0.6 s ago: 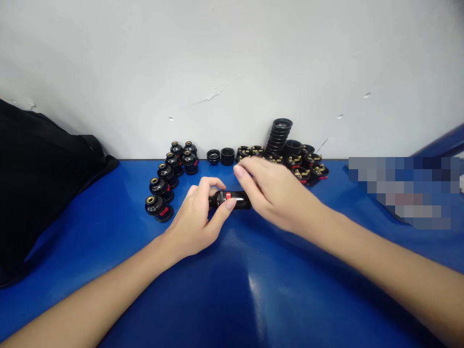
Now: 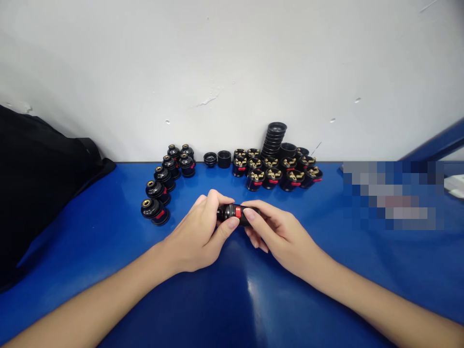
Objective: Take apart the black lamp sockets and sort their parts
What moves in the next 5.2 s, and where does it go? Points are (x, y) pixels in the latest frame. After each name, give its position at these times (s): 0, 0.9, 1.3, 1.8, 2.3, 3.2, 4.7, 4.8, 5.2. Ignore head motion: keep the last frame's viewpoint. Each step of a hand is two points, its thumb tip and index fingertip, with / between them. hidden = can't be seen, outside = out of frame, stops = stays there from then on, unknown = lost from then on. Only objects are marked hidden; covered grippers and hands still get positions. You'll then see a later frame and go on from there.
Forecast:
black socket body with brass terminals and red switch: (241, 214) (243, 208) (246, 210) (247, 214) (248, 205) (240, 181) stops
black domed socket cap: (227, 212) (224, 206) (225, 207) (226, 209) (220, 198) (209, 192) (207, 153) stops
left hand: (237, 214)/(232, 210) (237, 210)/(231, 202) (234, 208)/(232, 203) (238, 211)/(233, 205) (230, 205)/(224, 186) (215, 198)/(216, 182) (210, 200)/(202, 174) (210, 201)/(202, 174) (209, 201)/(196, 173)
right hand: (243, 213)/(235, 216) (247, 220)/(241, 201) (247, 220)/(242, 205) (250, 221)/(246, 208) (250, 215)/(242, 193) (245, 197)/(235, 177) (215, 153)/(215, 160) (215, 153)/(215, 160) (208, 153)/(203, 155)

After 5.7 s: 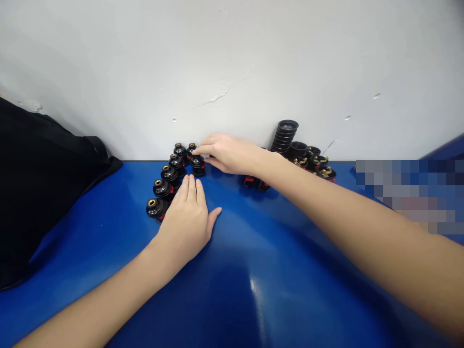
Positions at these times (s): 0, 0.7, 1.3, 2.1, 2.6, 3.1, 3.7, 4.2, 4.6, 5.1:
black socket body with brass terminals and red switch: (199, 169) (237, 207) (243, 216) (256, 213) (259, 217) (254, 216) (252, 212) (250, 210) stops
black domed socket cap: (197, 160) (238, 198) (243, 206) (241, 212) (242, 214) (241, 216) (237, 211) (235, 209) stops
black threaded socket ring: (199, 173) (238, 213) (243, 222) hidden hidden hidden (267, 215) (266, 212) stops
left hand: (218, 207)/(205, 181) (218, 208)/(207, 185) (222, 207)/(224, 186) (251, 224)/(241, 213) (254, 228)/(250, 212) (255, 226)/(249, 224) (246, 224)/(248, 210) (244, 222)/(245, 207) stops
right hand: (205, 159)/(193, 158) (239, 197)/(236, 198) (243, 223)/(243, 199) (257, 197)/(252, 218) (263, 190)/(259, 224) (268, 207)/(247, 203) (262, 208)/(250, 195) (260, 212)/(249, 200) (261, 208)/(248, 202) (258, 212)/(247, 202)

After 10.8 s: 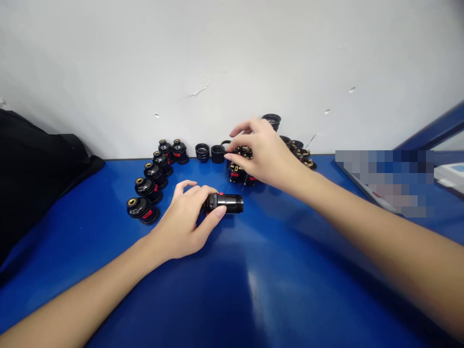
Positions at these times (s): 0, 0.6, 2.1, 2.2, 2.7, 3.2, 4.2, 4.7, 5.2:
black threaded socket ring: (227, 146) (215, 149) (217, 145) stops
left hand: (222, 206)/(221, 203) (220, 206)/(218, 202) (226, 204)/(216, 212) (225, 203)/(217, 212) (224, 207)/(221, 197) (229, 212)/(224, 197) (226, 207)/(221, 193) (227, 209)/(218, 189) (223, 204)/(213, 198)
right hand: (228, 156)/(228, 156) (214, 150)/(216, 150) (229, 217)/(223, 199) (230, 219)/(224, 200) (235, 204)/(228, 194) (235, 203)/(229, 197) (234, 213)/(235, 196) (234, 215)/(232, 190) (227, 220)/(232, 204)

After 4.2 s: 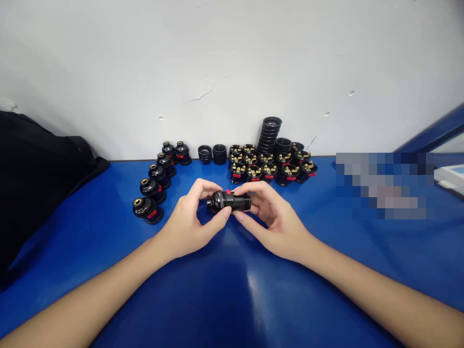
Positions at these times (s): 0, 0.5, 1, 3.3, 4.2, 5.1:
black socket body with brass terminals and red switch: (237, 201) (238, 205) (239, 209) (236, 212) (235, 211) (217, 206)
black domed socket cap: (217, 201) (217, 199) (217, 197) (208, 149) (209, 150) (206, 147)
left hand: (229, 207)/(223, 193) (229, 209)/(221, 190) (226, 204)/(216, 198) (205, 152)/(206, 153) (212, 157)/(212, 155) (214, 210)/(218, 203)
right hand: (236, 213)/(237, 196) (236, 215)/(234, 191) (229, 220)/(234, 204) (246, 223)/(231, 215) (248, 219)/(244, 216) (235, 225)/(226, 220)

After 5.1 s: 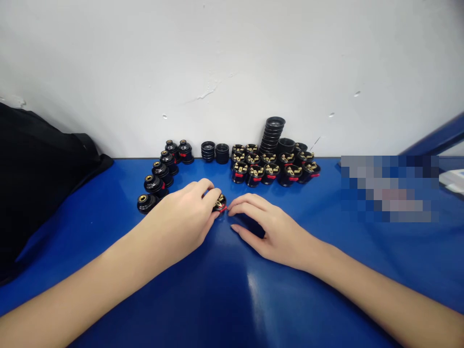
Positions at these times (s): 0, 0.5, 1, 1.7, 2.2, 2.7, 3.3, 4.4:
black socket body with brass terminals and red switch: (219, 204) (209, 205) (205, 182) (207, 165) stops
assembled black lamp socket with red switch: hidden hidden hidden hidden hidden (187, 155) (200, 181) (234, 201)
left hand: (216, 208)/(220, 202) (200, 201)/(209, 204) (193, 180)/(206, 176) (197, 148)/(199, 145) unknown
right hand: (236, 224)/(227, 219) (238, 217)/(230, 203) (239, 218)/(230, 203) (240, 218)/(231, 204) (239, 219)/(231, 204) (239, 219)/(230, 204) (239, 218)/(230, 205) (241, 197)/(241, 203)

